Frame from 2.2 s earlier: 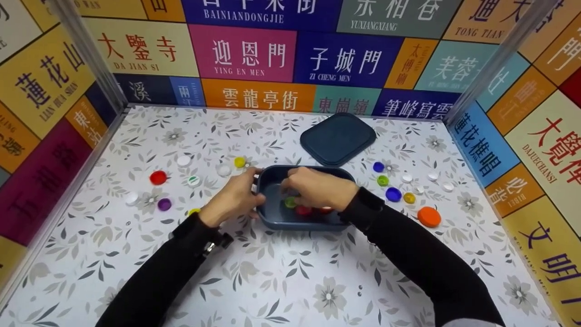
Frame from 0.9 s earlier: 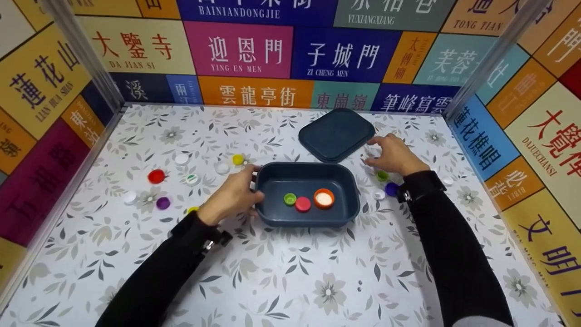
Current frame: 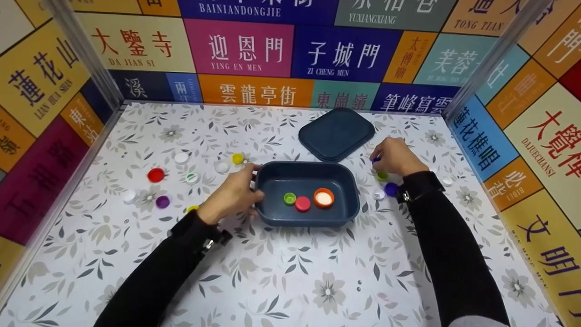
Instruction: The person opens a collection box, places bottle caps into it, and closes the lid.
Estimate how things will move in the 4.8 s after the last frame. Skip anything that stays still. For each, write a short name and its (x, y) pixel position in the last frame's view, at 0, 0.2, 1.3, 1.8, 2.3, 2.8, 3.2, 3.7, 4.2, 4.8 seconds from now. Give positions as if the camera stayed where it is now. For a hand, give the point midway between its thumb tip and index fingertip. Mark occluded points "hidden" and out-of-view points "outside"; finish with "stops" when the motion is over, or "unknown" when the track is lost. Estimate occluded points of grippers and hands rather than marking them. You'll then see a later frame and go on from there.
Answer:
small blue bottle cap: (376, 159) (376, 159) (345, 151) (319, 167) (307, 179) (305, 186) stops
right hand: (378, 159) (378, 158) (346, 149) (321, 166) (310, 179) (309, 186) (309, 187) (306, 180) (318, 158) (365, 147)

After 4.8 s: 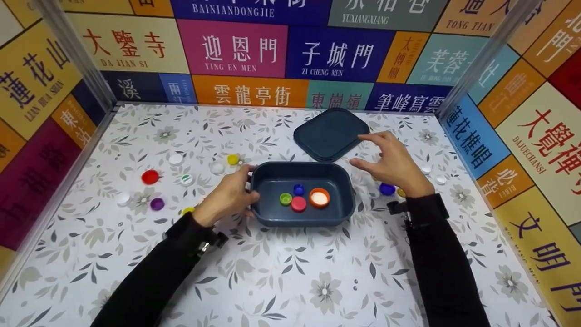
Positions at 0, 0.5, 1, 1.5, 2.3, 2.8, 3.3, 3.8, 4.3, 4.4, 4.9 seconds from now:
green bottle cap: (377, 174) (377, 174) (377, 172) (376, 169) (352, 167) (327, 186) (314, 205) (311, 211) stops
right hand: (359, 147) (369, 161) (372, 168) (375, 169) (351, 167) (327, 187) (316, 203) (314, 201) (322, 185) (327, 179) (358, 161)

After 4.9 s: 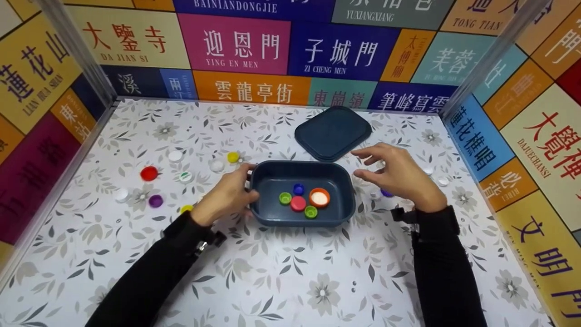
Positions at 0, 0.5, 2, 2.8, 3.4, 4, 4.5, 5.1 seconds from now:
white bottle cap: hidden hidden (374, 193) (368, 175) (332, 188) (304, 200) (300, 200) (299, 201)
right hand: (359, 161) (365, 175) (371, 192) (367, 175) (333, 188) (306, 198) (300, 199) (308, 183)

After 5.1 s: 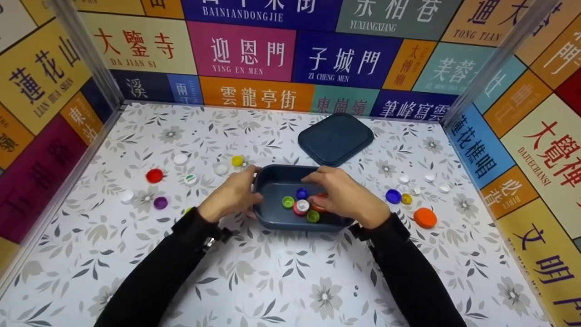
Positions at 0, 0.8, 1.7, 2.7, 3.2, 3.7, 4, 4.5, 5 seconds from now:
large blue bottle cap: (393, 196) (393, 196) (393, 196) (392, 193) (383, 187) (362, 178) (339, 181) (331, 190) (331, 192)
right hand: (312, 188) (359, 167) (388, 191) (389, 194) (382, 186) (361, 176) (340, 180) (330, 190) (330, 190)

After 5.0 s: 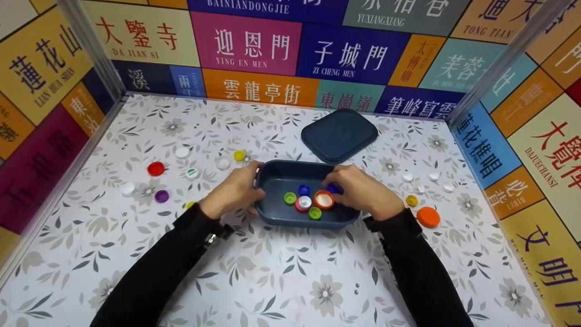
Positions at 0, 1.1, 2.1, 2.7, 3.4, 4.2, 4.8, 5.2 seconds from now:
white bottle cap: (408, 177) (408, 177) (408, 177) (405, 176) (401, 174) (374, 165) (346, 175) (331, 187)
right hand: (333, 187) (370, 154) (399, 171) (401, 175) (399, 172) (373, 163) (345, 174) (331, 185)

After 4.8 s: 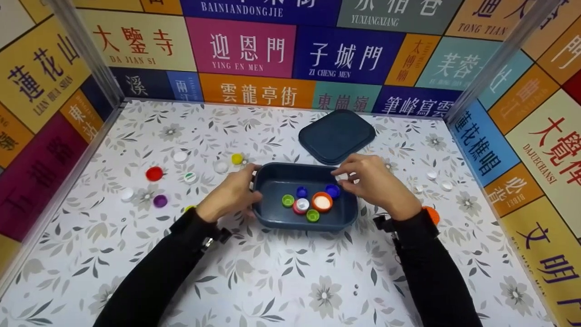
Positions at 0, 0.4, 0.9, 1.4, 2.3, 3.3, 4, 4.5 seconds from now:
white bottle cap: (342, 176) (328, 188) (324, 188) (318, 187) stops
large orange bottle cap: (432, 215) (432, 215) (432, 215) (432, 215) (432, 215) (432, 215) (423, 213) (419, 211)
right hand: (341, 175) (329, 186) (326, 187) (327, 184) (353, 168) (424, 201) (422, 212) (418, 210)

